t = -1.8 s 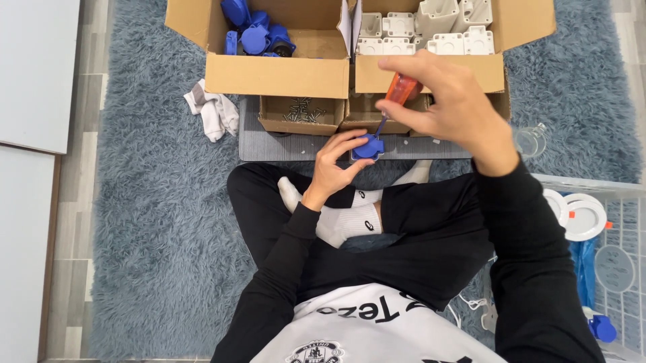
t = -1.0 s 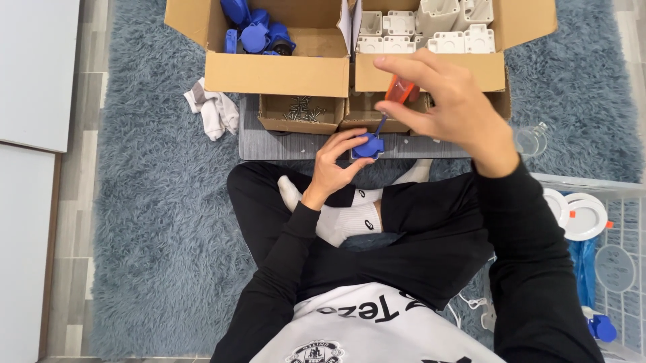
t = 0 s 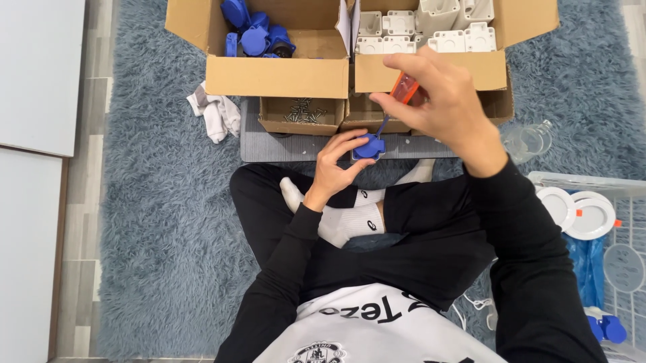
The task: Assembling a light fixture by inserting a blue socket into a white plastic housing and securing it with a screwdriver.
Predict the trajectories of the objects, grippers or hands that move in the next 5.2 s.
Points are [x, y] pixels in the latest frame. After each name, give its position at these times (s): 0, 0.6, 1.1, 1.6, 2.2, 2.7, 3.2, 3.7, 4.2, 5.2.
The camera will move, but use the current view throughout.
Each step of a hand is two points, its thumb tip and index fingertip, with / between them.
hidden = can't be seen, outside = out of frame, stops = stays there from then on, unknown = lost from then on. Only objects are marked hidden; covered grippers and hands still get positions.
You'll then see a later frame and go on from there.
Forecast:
orange-handled screwdriver: [401, 95] [397, 103] [400, 100] [399, 99] [403, 95] [405, 95] [420, 100] [363, 116] [394, 121] [419, 164]
small metal screw: hidden hidden hidden hidden hidden hidden hidden hidden [308, 114] [326, 161]
left hand: [373, 164]/[368, 141] [372, 164]/[368, 140] [373, 164]/[368, 141] [372, 164]/[367, 140] [372, 165]/[367, 141] [372, 165]/[367, 141] [372, 165]/[367, 142] [372, 160]/[368, 140] [370, 165]/[361, 145] [326, 164]/[325, 156]
right hand: [376, 95]/[386, 60] [399, 117]/[383, 70] [375, 96]/[389, 58] [390, 111]/[386, 65] [399, 104]/[389, 49] [390, 100]/[406, 59] [418, 98]/[450, 55] [362, 120]/[376, 101] [404, 125]/[427, 106] [447, 166]/[467, 153]

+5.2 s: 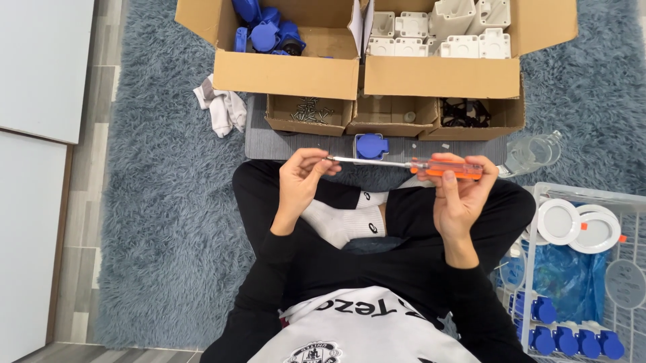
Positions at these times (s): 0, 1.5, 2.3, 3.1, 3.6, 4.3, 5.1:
orange-handled screwdriver: [424, 166] [458, 144] [437, 140] [430, 139] [427, 138] [418, 138] [419, 141]
small metal screw: [329, 158] [374, 173] [377, 158] [376, 161] [377, 163] hidden hidden
left hand: [329, 161]/[329, 153] [372, 174]/[370, 152] [377, 168]/[376, 147] [382, 165]/[375, 148] stops
right hand: [452, 170]/[473, 158] [471, 148]/[522, 113] [443, 146]/[475, 118] [421, 146]/[436, 107] [406, 136]/[430, 102] [433, 150]/[419, 96] [429, 160]/[414, 100]

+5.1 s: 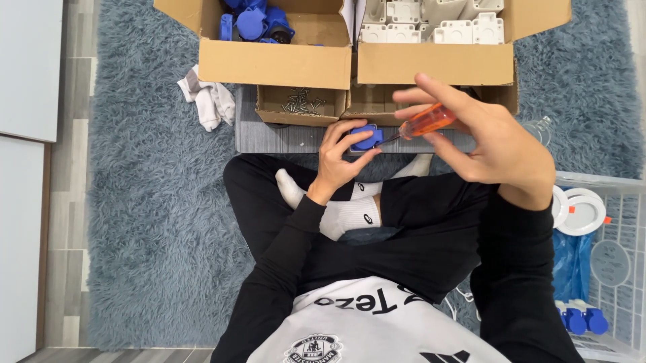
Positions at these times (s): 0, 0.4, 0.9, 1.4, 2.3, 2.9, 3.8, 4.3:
orange-handled screwdriver: [420, 124] [415, 129] [413, 127] [413, 126] [411, 127] [405, 129] [447, 106] [367, 102]
right hand: [430, 144]/[416, 81] [387, 126]/[408, 95] [419, 144]/[405, 94] [387, 120]/[408, 91] [419, 139]/[400, 100] [397, 143]/[397, 105] [446, 106]/[505, 85] [361, 107]/[381, 84]

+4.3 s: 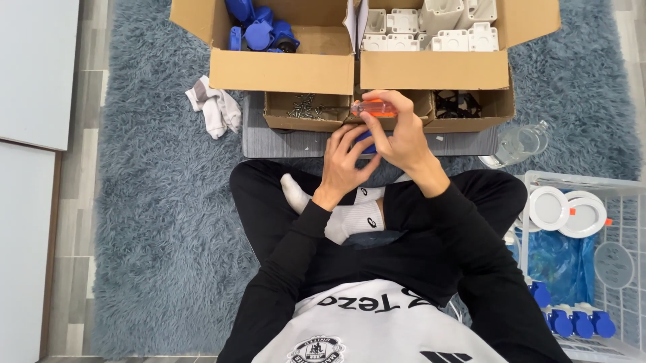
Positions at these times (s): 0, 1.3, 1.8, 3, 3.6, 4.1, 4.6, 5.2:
orange-handled screwdriver: [367, 108] [418, 169] [420, 180] [347, 173] [321, 127] [328, 127] [351, 121] [347, 124]
small metal screw: hidden [324, 165] [328, 171] hidden [359, 145] [362, 149] hidden hidden
left hand: [381, 149]/[376, 137] [320, 168]/[318, 163] [323, 173]/[321, 169] [358, 177]/[352, 154] [339, 136]/[301, 106] [346, 134]/[312, 98] [359, 128]/[359, 98] [346, 124]/[358, 95]
right hand: [362, 112]/[380, 91] [434, 170]/[463, 159] [434, 182]/[460, 174] [371, 163]/[386, 137] [361, 164]/[374, 140] stops

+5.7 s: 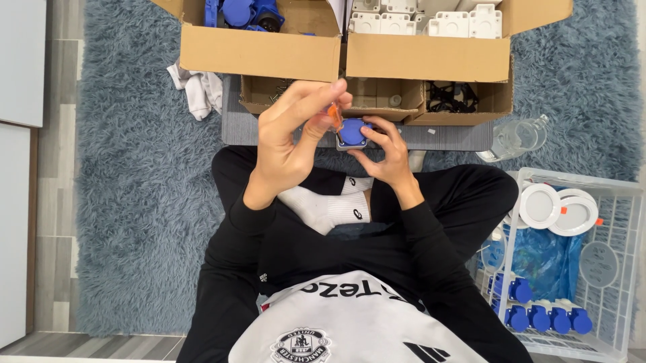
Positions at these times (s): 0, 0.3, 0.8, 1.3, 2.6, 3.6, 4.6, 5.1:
left hand: [338, 116]/[346, 83] [350, 120]/[347, 82] [353, 127]/[351, 87] [351, 124]/[349, 86] [348, 127]/[352, 91] [351, 121]/[348, 81] [342, 118]/[353, 82] [339, 117]/[352, 81]

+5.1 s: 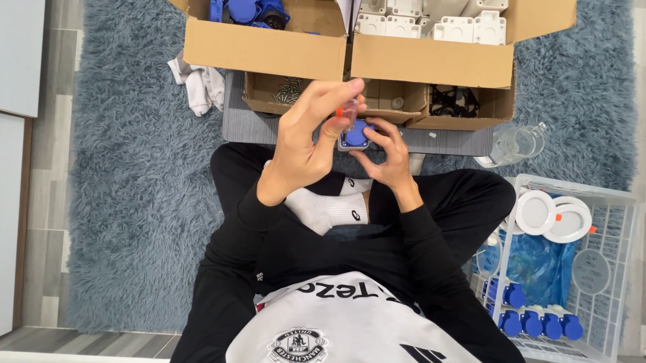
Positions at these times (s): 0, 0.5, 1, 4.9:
orange-handled screwdriver: [346, 112] [349, 112] [353, 111] [361, 218]
left hand: [348, 117]/[363, 82] [347, 114]/[365, 81] [350, 116]/[367, 80] [367, 229]/[382, 199]

